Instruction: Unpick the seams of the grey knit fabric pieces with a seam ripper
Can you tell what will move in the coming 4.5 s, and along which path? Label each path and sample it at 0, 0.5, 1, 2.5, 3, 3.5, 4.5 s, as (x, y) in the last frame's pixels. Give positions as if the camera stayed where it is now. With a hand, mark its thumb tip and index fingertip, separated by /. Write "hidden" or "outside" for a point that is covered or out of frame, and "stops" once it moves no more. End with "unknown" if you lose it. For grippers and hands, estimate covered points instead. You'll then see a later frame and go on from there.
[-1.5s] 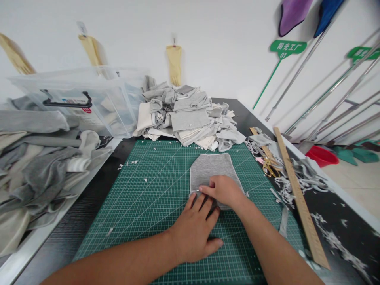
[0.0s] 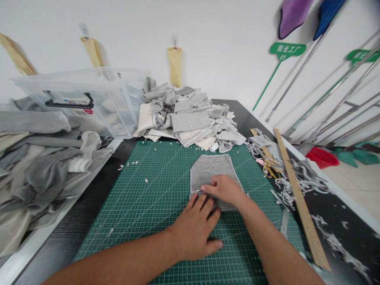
grey knit fabric piece: (215, 181) (215, 181) (215, 181) (215, 181) (215, 182) (214, 183) (212, 194)
seam ripper: (203, 190) (203, 190) (202, 190) (202, 188) (210, 177) (215, 174) (217, 178)
left hand: (226, 246)/(222, 210) (226, 246)/(222, 210) (226, 246)/(223, 210) (226, 245)/(223, 210) (208, 207)/(211, 201) (196, 195)/(201, 191) (207, 266)/(205, 260)
right hand: (203, 186)/(213, 192) (203, 186)/(213, 191) (202, 187)/(213, 192) (201, 185)/(212, 191) (208, 173)/(216, 183) (210, 174)/(215, 178) (214, 178)/(216, 181)

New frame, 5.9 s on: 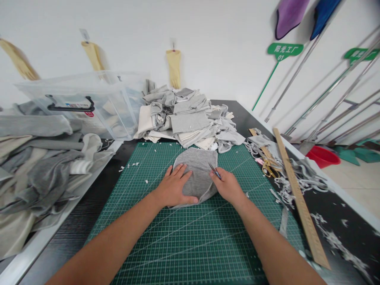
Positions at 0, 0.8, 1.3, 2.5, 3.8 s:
grey knit fabric piece: (195, 173) (189, 172) stops
seam ripper: (215, 171) (213, 183) (205, 194) stops
left hand: (196, 202)/(192, 171) (191, 183)/(191, 169) (191, 198)/(198, 187) (186, 196)/(200, 187) (190, 197)/(199, 193)
right hand: (212, 173)/(211, 177) (209, 183)/(208, 182) (204, 192)/(210, 200) (205, 190)/(210, 196) (206, 190)/(214, 196)

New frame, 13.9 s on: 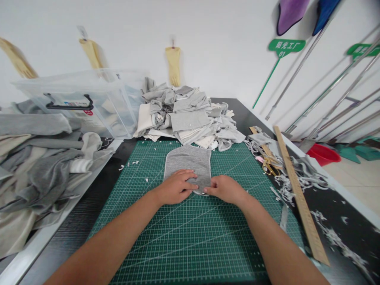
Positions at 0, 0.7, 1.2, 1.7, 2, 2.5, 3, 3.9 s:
grey knit fabric piece: (188, 169) (186, 167) (184, 165) (179, 163) (179, 163) (182, 165) stops
seam ripper: (206, 192) (208, 187) (209, 186) stops
left hand: (191, 191)/(199, 189) (193, 189)/(198, 183) (189, 185)/(197, 181) (187, 181)/(194, 178) (191, 184)/(196, 183) (192, 192)/(199, 190) stops
right hand: (205, 190)/(213, 192) (207, 184)/(216, 190) (208, 183)/(217, 189) (207, 182)/(216, 187) (207, 180)/(215, 186) (206, 182)/(215, 188) stops

